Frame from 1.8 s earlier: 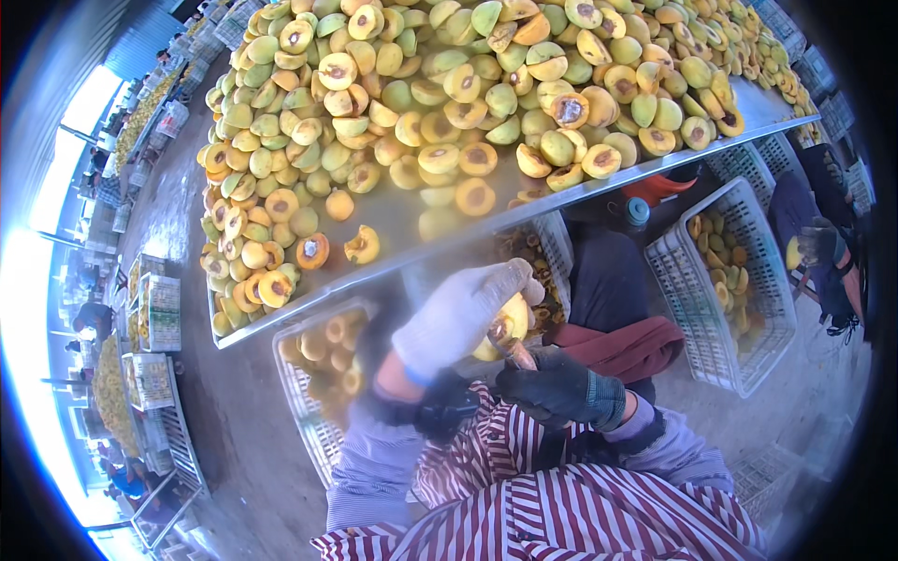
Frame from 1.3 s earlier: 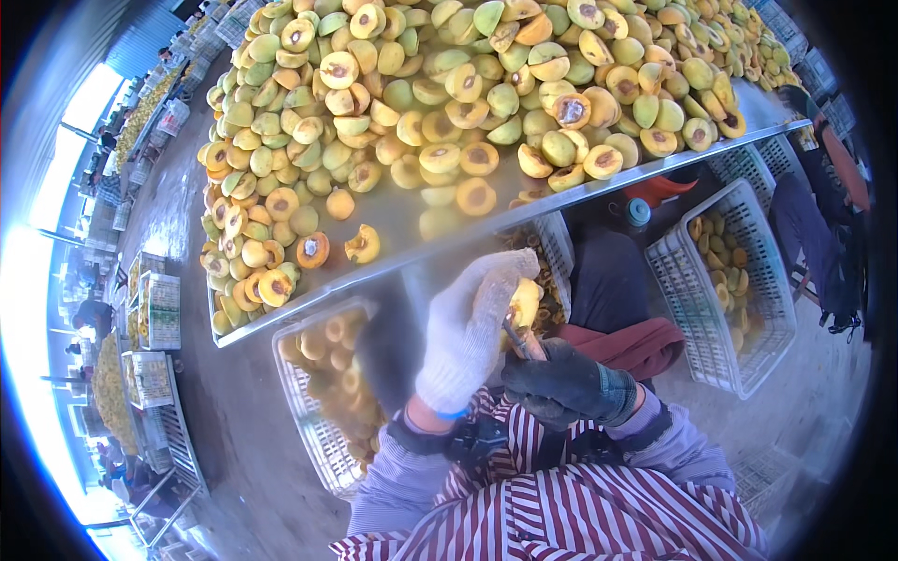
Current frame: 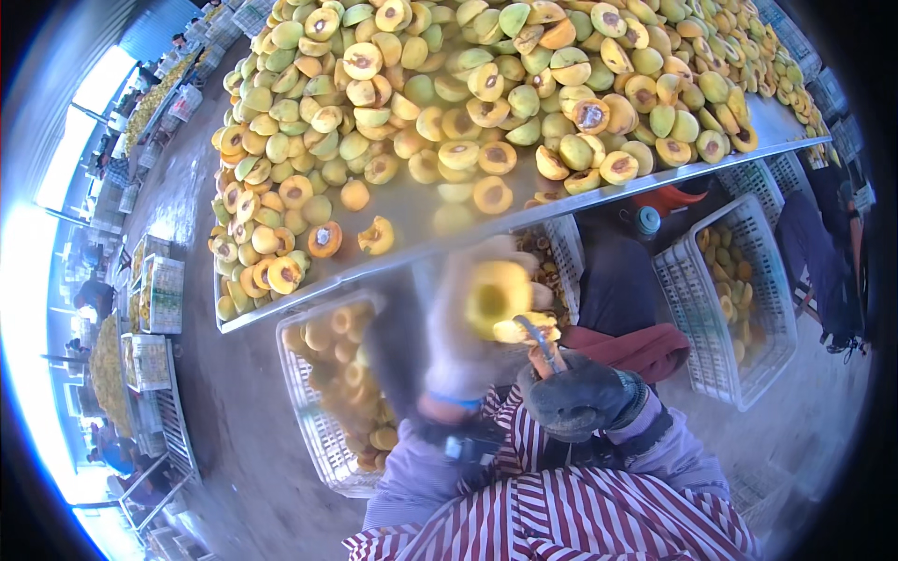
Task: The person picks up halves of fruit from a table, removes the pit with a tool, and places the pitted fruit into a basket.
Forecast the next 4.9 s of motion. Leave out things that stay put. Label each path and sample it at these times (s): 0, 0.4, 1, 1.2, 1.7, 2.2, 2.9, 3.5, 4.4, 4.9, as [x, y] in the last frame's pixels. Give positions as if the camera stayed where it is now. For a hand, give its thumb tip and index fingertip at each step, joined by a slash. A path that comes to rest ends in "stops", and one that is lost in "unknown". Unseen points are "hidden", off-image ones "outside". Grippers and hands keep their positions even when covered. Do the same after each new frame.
pitting tool with metal loop: [543, 352] [497, 362] [514, 330] [518, 324] [496, 326] [505, 321] [506, 319] [515, 325] [534, 342] [541, 339]
yellow peach half: [453, 220] [453, 220] hidden hidden hidden [461, 199] [448, 251] [472, 295] [515, 309] [532, 302]
left hand: [450, 256]/[499, 245] [414, 348]/[391, 302] [458, 224]/[452, 211] [440, 213]/[419, 192] [452, 219]/[441, 190] [500, 210]/[469, 175] [476, 263]/[461, 212] [427, 279]/[476, 249] [521, 289]/[533, 262] [544, 282]/[549, 262]
right hand: [536, 387]/[548, 406] [485, 393]/[488, 390] [513, 356]/[512, 330] [521, 350]/[520, 324] [497, 338]/[505, 335] [506, 345]/[511, 322] [511, 337]/[520, 322] [509, 358]/[515, 325] [516, 379]/[502, 358] [517, 374]/[520, 376]

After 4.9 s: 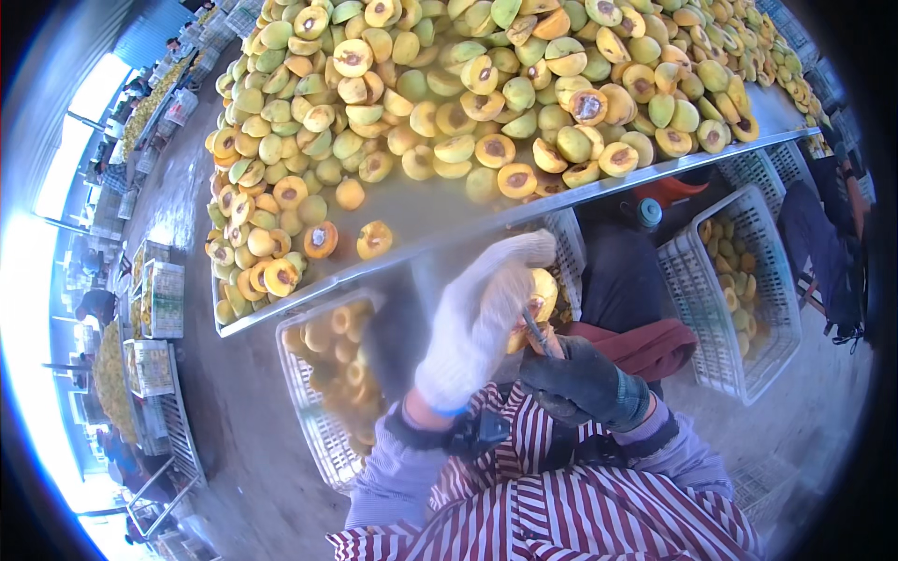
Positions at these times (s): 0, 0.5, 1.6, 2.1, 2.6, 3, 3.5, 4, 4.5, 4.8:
pitting tool with metal loop: [542, 338] [546, 363] [520, 346] [566, 298] [551, 271] [550, 287] [522, 322] [518, 331] [537, 352] [546, 355]
yellow peach half: [494, 150] [494, 150] [494, 150] [484, 190] [471, 241] [497, 284] [468, 286] [485, 310] [524, 311] [529, 314]
left hand: [543, 281]/[548, 259] [561, 306]/[559, 275] [376, 287]/[363, 268] [507, 178]/[496, 166] [495, 264]/[468, 207] [485, 286]/[448, 228] [456, 280]/[452, 249] [448, 292]/[453, 261] [514, 307]/[527, 276] [548, 310]/[556, 276]
right hand: [518, 374]/[520, 376] [529, 392]/[543, 408] [524, 380]/[538, 399] [552, 332]/[547, 350] [533, 305]/[533, 316] [531, 307]/[533, 318] [508, 347]/[506, 337] [513, 357]/[513, 346] [517, 374]/[517, 382] [535, 382]/[534, 399]

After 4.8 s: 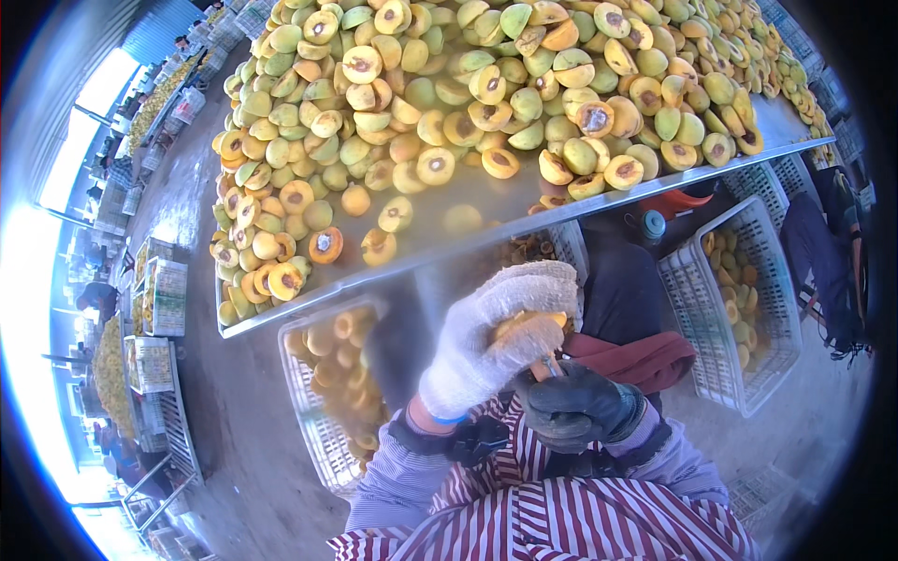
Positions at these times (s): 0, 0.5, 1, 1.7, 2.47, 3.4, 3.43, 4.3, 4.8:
pitting tool with metal loop: [546, 367] [531, 395] [527, 352] [541, 324] [541, 334] [566, 370] [567, 370] [526, 334] [538, 345]
yellow-green peach half: [462, 222] [462, 222] [462, 222] [460, 205] [525, 298] [566, 313] [567, 313] hidden hidden
left hand: [549, 324]/[557, 290] [487, 270]/[545, 270] [395, 297]/[388, 276] [454, 199]/[465, 191] [499, 292]/[516, 260] [586, 318]/[587, 284] [581, 314]/[587, 285] [562, 444]/[575, 396] [528, 456]/[521, 408]
right hand: [534, 394]/[533, 410] [519, 426]/[534, 443] [530, 386]/[533, 405] [523, 354]/[528, 366] [526, 358]/[517, 339] [570, 390]/[549, 417] [570, 392]/[553, 419] [499, 387]/[514, 405] [518, 384]/[523, 390]

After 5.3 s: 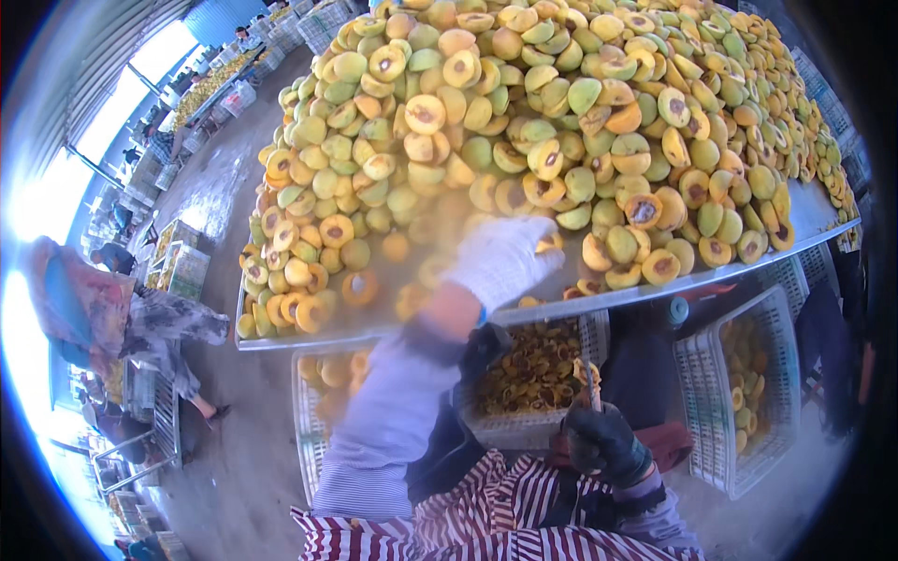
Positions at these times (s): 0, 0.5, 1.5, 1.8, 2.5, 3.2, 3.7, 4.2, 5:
pitting tool with metal loop: [591, 388] [595, 375] [587, 397] [572, 402] [532, 439] [550, 446] [563, 437] [569, 449] [530, 437]
yellow-orange peach half: [549, 244] [549, 253] [549, 283] [506, 285] [492, 396] [541, 422] [563, 418] [585, 427] hidden
left hand: [558, 258]/[545, 238] [539, 224]/[528, 203] [551, 293]/[538, 264] [517, 296]/[492, 271] [458, 380]/[489, 348] [522, 420]/[541, 394] [583, 401]/[582, 384] [589, 406]/[605, 392] [426, 354]/[422, 343]
right hand: [576, 416]/[574, 434] [579, 397]/[582, 418] [570, 422]/[574, 433] [557, 434]/[555, 436] [514, 463]/[519, 448] [522, 464]/[530, 473] [540, 459]/[547, 473] [569, 470]/[581, 492] [520, 470]/[534, 486]

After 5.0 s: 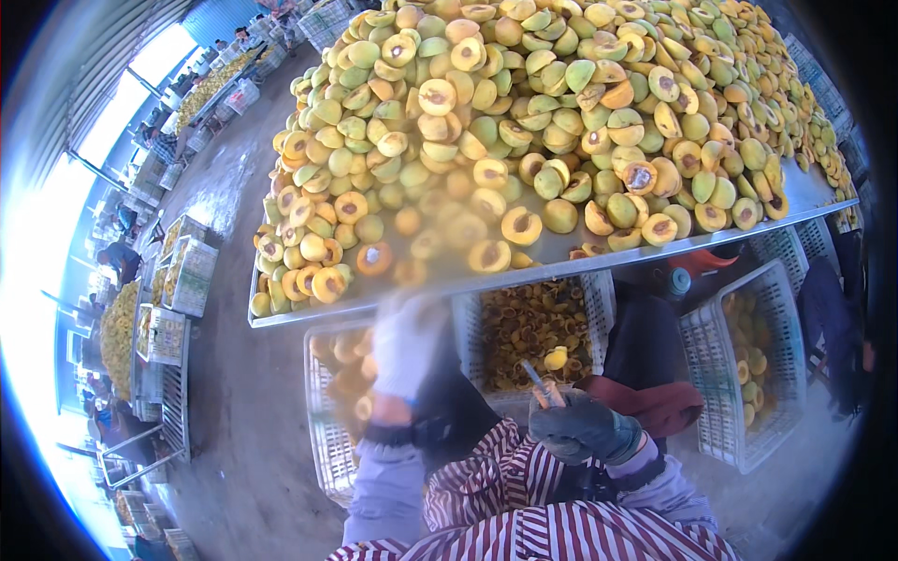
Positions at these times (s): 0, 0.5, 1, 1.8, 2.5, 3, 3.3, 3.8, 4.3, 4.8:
pitting tool with metal loop: [543, 387] [566, 354] [603, 347] [575, 379] [574, 397] [565, 384] [579, 398] [581, 408] [585, 420] [583, 416]
yellow peach half: [490, 257] [501, 249] [547, 345] [543, 358] [566, 362] [560, 364] [572, 361] [584, 374] [595, 375] [601, 382]
left hand: [438, 313]/[434, 302] [507, 252]/[492, 235] [527, 320]/[544, 301] [508, 323]/[535, 307] [557, 362]/[554, 322] [577, 338]/[580, 319] [587, 363]/[583, 323] [601, 356]/[614, 327] [615, 393]/[634, 347] [600, 365]/[613, 330]
right hand: [535, 422]/[549, 438] [544, 375]/[548, 391] [571, 364]/[579, 348] [552, 412]/[558, 393] [545, 423]/[537, 406] [546, 422]/[547, 426] [558, 427]/[546, 439] [569, 430]/[564, 451] [575, 431]/[589, 461] [580, 451]/[579, 472]

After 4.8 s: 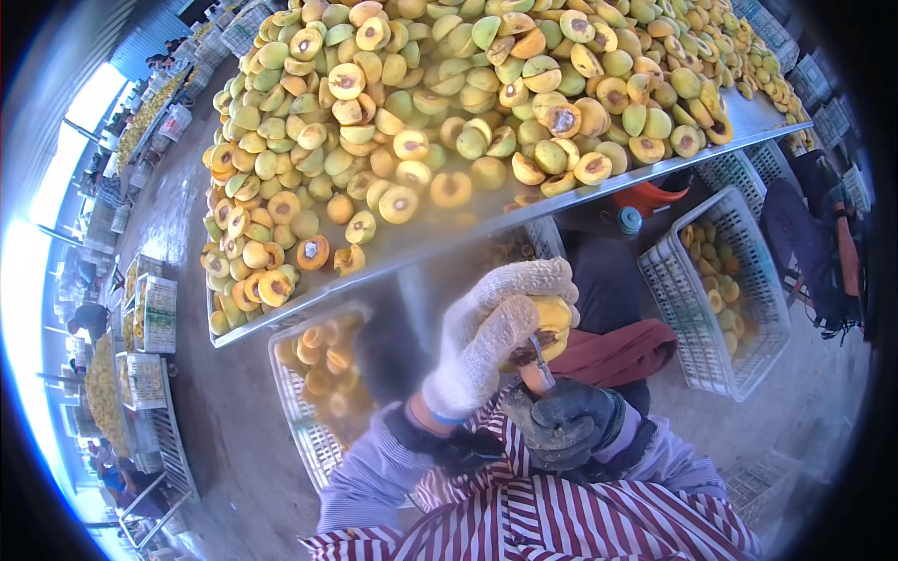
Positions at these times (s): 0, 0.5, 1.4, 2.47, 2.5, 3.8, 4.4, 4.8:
pitting tool with metal loop: [536, 367] [528, 356] [492, 358] [512, 192] [512, 194] [519, 192] [527, 195] [512, 201]
yellow peach half: [542, 327] [522, 321] hidden hidden hidden hidden hidden hidden
left hand: [537, 309]/[550, 271] [486, 282]/[523, 262] [304, 425]/[288, 419] [356, 357]/[356, 350] [363, 366]/[363, 358] [367, 464]/[358, 465] [314, 343]/[293, 339] [350, 383]/[339, 373]
right hand: [539, 405]/[544, 428] [526, 392]/[532, 416] [495, 399]/[508, 410] [510, 209]/[514, 220] [509, 207]/[513, 219] [543, 196]/[531, 187] [553, 196]/[540, 192] [536, 199]/[525, 198]

